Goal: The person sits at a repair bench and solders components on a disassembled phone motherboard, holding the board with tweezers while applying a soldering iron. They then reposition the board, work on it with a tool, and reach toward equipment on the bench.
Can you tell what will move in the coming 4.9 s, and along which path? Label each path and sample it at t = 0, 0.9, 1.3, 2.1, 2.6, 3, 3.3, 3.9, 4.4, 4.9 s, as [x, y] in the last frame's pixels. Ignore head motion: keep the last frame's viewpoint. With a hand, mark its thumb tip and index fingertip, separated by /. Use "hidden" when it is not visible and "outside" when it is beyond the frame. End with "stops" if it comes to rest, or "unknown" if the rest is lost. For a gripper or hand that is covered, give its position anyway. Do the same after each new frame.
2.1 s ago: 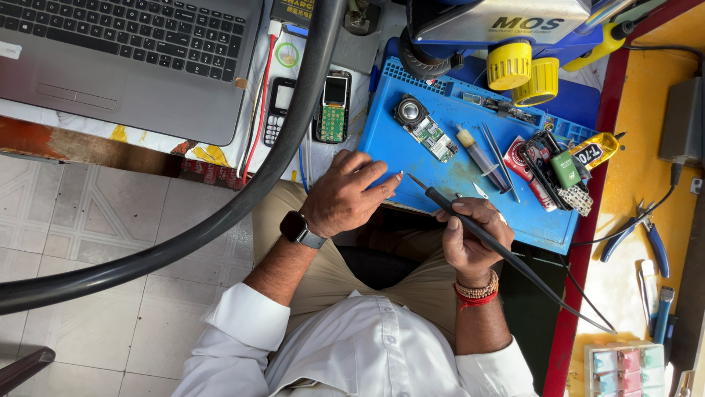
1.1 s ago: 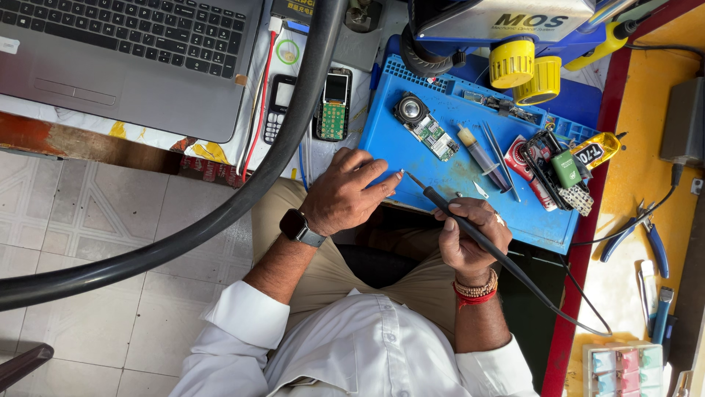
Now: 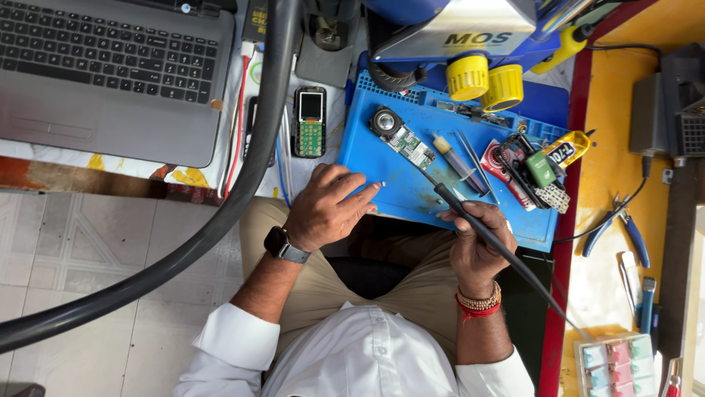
black soldering iron: [480, 228] [490, 225] [491, 229] [462, 232] [536, 249] [605, 291] [597, 298] [632, 327] [631, 319] [624, 312]
metal tweezers: [477, 165] [477, 165] [477, 165] [477, 165] [477, 165] [477, 165] [477, 165] [462, 150] [467, 161] hidden
left hand: [375, 210]/[378, 187] [387, 169]/[400, 161] [383, 185]/[396, 170] [373, 208]/[380, 193] [384, 217]/[395, 196] [410, 190]/[410, 183] [389, 202]/[396, 186] [515, 206]/[510, 210] [521, 218]/[516, 217] [444, 249]/[450, 244]
right hand: [455, 217]/[466, 205] [472, 209]/[478, 207] [476, 214]/[481, 214] [437, 217]/[446, 213] [521, 231]/[534, 224] [603, 277]/[613, 271] [595, 278]/[609, 277] [632, 306]/[637, 302] [638, 303]/[645, 299] [634, 304]/[637, 300]

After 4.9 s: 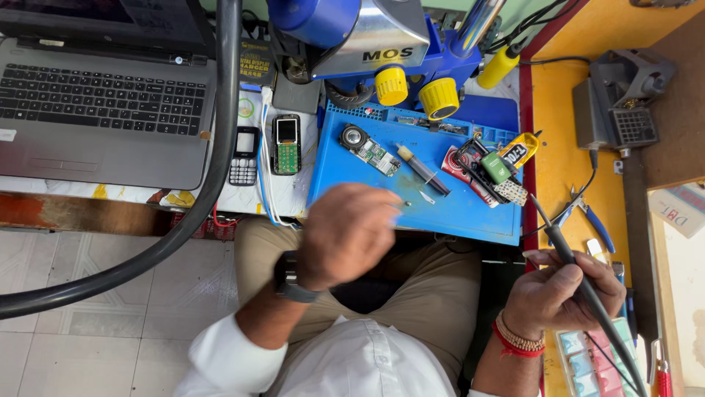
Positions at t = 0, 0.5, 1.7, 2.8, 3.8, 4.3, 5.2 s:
black soldering iron: [577, 278] [524, 279] [492, 249] [432, 219] [421, 216] [421, 216] [427, 216]
left hand: [388, 218]/[388, 209] [317, 167]/[313, 162] [334, 183]/[333, 178] [337, 178]/[331, 174] [339, 181]/[333, 175] stops
right hand: [583, 267]/[588, 266] [521, 270]/[534, 262] [481, 238]/[493, 231] [413, 210]/[416, 206] [399, 206]/[405, 204] [400, 206]/[405, 204] [405, 208]/[410, 204]

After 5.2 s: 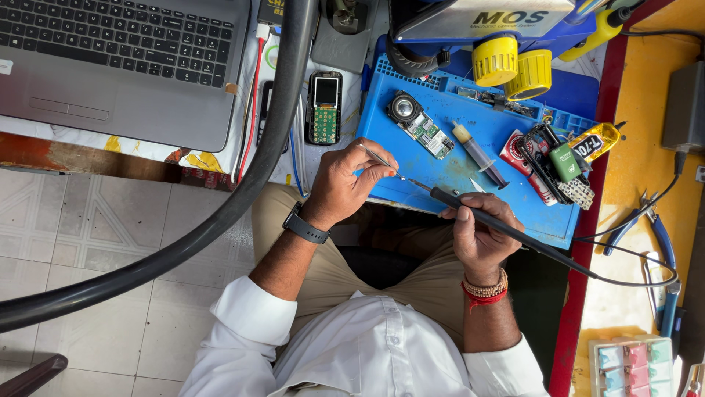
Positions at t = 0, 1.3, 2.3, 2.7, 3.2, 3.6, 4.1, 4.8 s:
black soldering iron: [488, 217] [485, 218] [482, 217] [481, 218] [489, 219] [493, 220] [495, 218] [502, 221]
metal tweezers: [378, 159] [377, 160] [376, 160] [376, 160] [372, 167] [377, 170] [379, 156] [397, 160]
left hand: [391, 167]/[387, 161] [390, 168]/[383, 165] [390, 170]/[383, 167] [389, 170]/[383, 165] [386, 174]/[380, 166] [391, 174]/[386, 167] [390, 159]/[385, 154] [411, 164]/[405, 157]
right hand: [463, 205]/[468, 200] [462, 205]/[466, 200] [458, 205]/[463, 200] [458, 204]/[463, 199] [467, 206]/[473, 201] [471, 206]/[477, 201] [474, 205]/[479, 200] [482, 206]/[487, 202]

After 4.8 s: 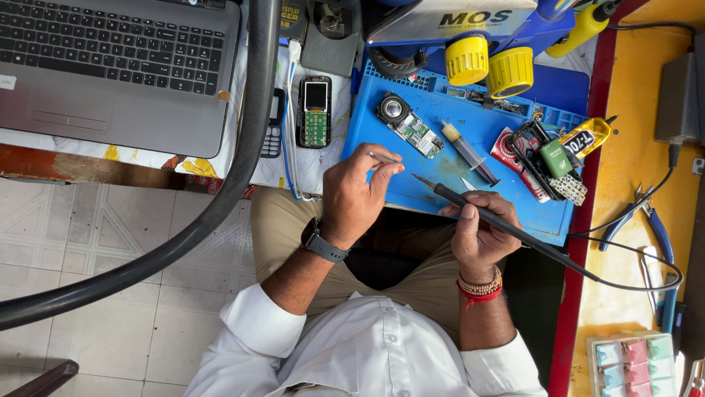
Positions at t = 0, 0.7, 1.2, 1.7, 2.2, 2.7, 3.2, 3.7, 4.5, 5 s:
right hand: [470, 202]/[475, 199] [471, 202]/[475, 199] [471, 204]/[477, 200] [470, 202]/[474, 196] [462, 199]/[467, 194] [456, 197]/[462, 192] stops

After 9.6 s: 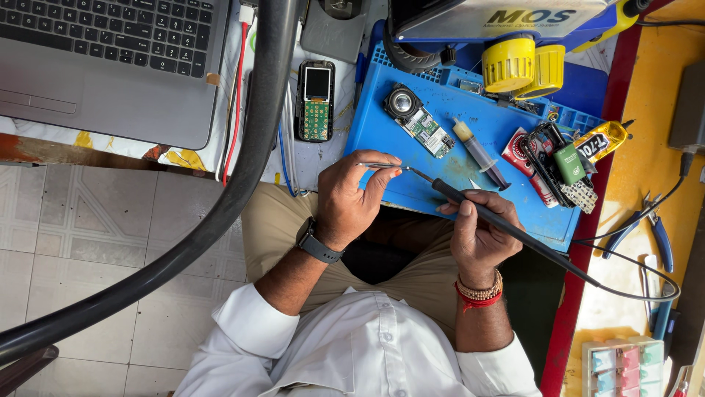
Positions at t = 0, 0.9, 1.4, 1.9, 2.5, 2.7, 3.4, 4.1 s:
black soldering iron: [487, 215] [495, 218] [525, 229] [529, 228] [527, 215] [518, 212] [514, 206] [512, 207]
metal tweezers: [379, 165] [374, 163] [396, 144] [394, 160] [394, 160] hidden hidden hidden
left hand: [397, 167]/[389, 160] [391, 164]/[382, 164] [420, 153]/[414, 142] [385, 149]/[400, 137] [392, 140]/[402, 128] [422, 138]/[440, 122] [425, 132]/[439, 129] [427, 137]/[441, 131]
right hand: [467, 199]/[473, 196] [479, 202]/[487, 198] [511, 208]/[517, 209] [514, 207]/[520, 208] [511, 193]/[517, 194] [500, 188]/[510, 190] [494, 182]/[505, 183] [493, 182]/[504, 184]

